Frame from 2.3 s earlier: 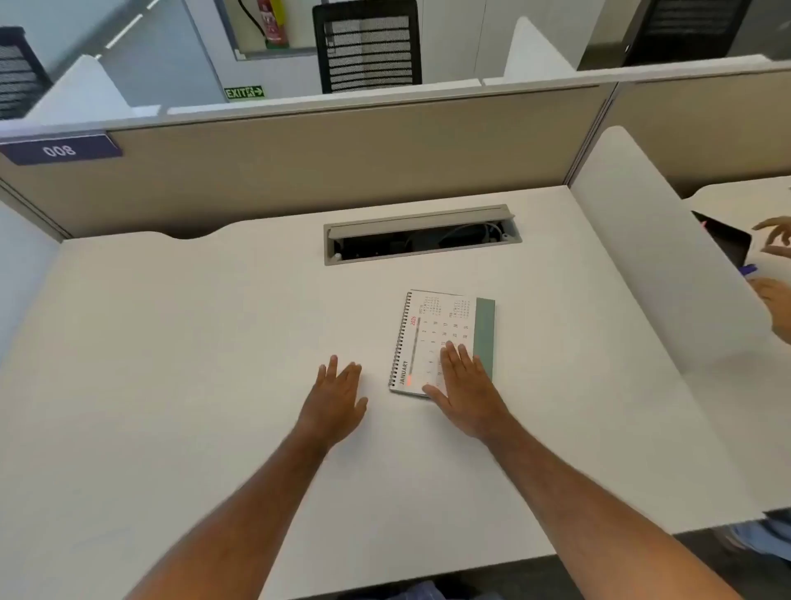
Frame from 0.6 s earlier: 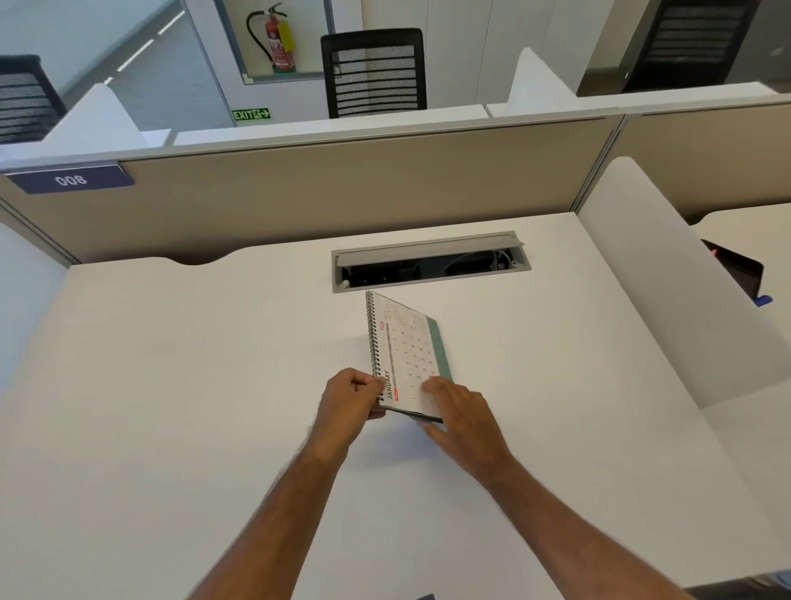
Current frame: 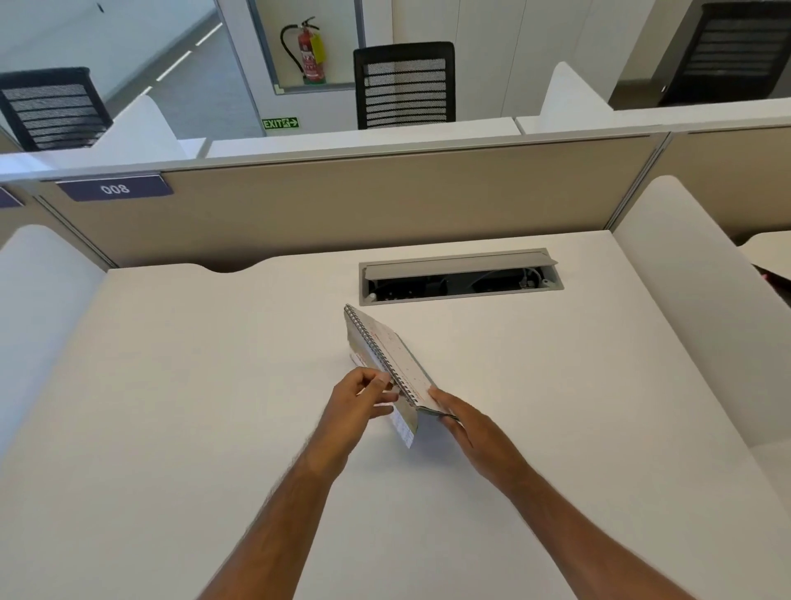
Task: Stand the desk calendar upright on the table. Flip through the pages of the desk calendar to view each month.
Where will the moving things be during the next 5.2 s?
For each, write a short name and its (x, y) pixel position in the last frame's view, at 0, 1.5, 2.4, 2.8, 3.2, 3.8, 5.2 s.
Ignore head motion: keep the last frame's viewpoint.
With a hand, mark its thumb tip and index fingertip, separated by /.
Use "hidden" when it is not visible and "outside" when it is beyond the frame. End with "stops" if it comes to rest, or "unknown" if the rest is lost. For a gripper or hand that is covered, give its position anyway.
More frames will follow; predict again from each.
spiral-bound desk calendar: (391, 369) (359, 340) (342, 338) (330, 328) (327, 312) (316, 308) (284, 307)
left hand: (379, 372)/(384, 377) (310, 338)/(291, 329) (287, 339)/(281, 341) (262, 325)/(271, 340) (261, 303)/(265, 310) (275, 339)/(265, 346) (190, 306)/(219, 301)
right hand: (443, 418)/(431, 392) (429, 348)/(425, 344) (403, 303)/(377, 314) (386, 288)/(364, 303) (378, 271)/(358, 288) (367, 270)/(344, 282) (349, 267)/(326, 286)

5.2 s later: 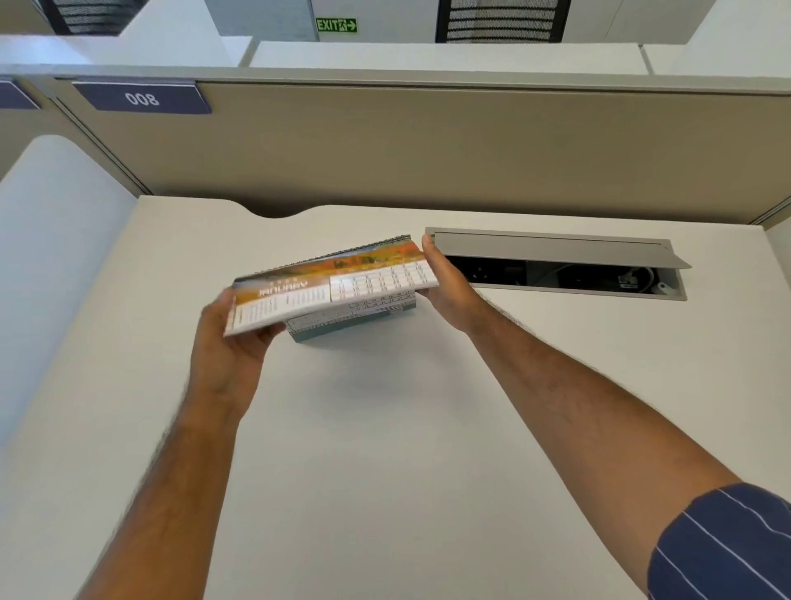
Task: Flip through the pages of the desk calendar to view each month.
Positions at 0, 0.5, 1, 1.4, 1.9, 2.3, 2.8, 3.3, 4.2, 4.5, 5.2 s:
left hand: (226, 283)/(262, 278) (221, 263)/(249, 259) (289, 327)/(282, 309) (285, 326)/(284, 329) (279, 329)/(278, 333) (265, 321)/(290, 318) (199, 264)/(260, 260) (205, 269)/(249, 261) (288, 318)/(272, 315) (290, 316)/(281, 320) (234, 297)/(287, 295)
right hand: (423, 242)/(390, 261) (418, 241)/(385, 258) (414, 243)/(384, 269) (413, 245)/(381, 275) (417, 244)/(382, 269) (428, 242)/(390, 266) (432, 238)/(386, 255) (429, 243)/(389, 260) (425, 244)/(385, 262) (426, 244)/(385, 263) (427, 243)/(384, 269)

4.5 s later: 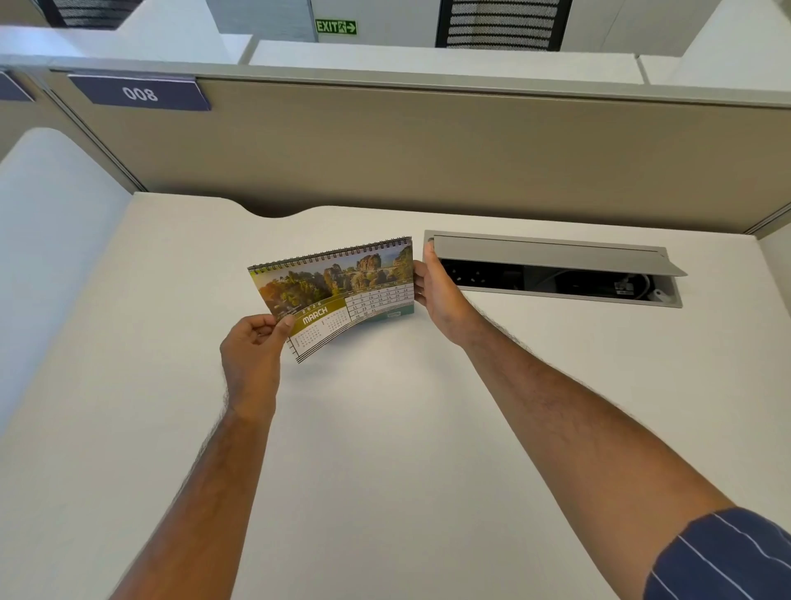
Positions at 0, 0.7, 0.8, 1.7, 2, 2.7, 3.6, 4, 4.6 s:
left hand: (288, 317)/(278, 321) (232, 297)/(285, 296) (210, 288)/(273, 284) (248, 289)/(245, 283) (287, 321)/(291, 305) (282, 326)/(280, 326) (217, 266)/(261, 264) (224, 267)/(268, 264) (297, 322)/(281, 301)

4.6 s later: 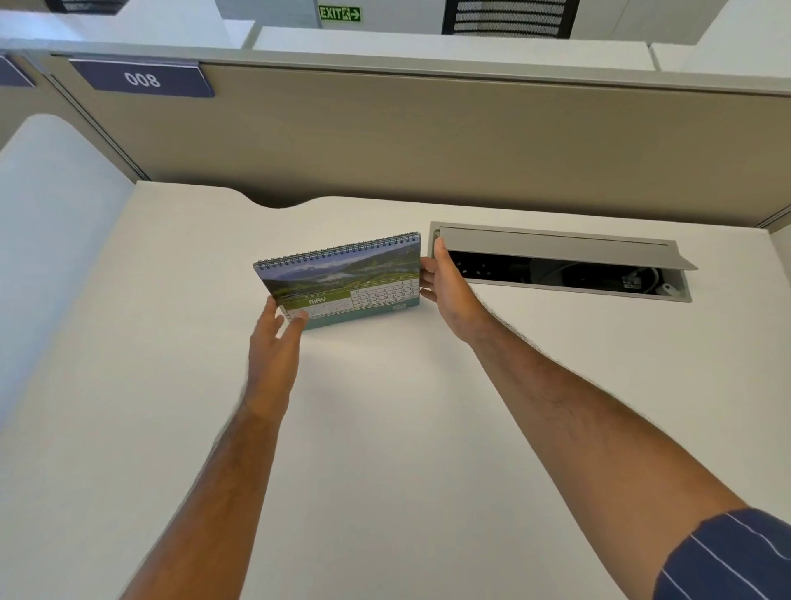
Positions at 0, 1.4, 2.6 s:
left hand: (302, 314)/(286, 292) (220, 288)/(288, 286) (284, 289)/(288, 297)

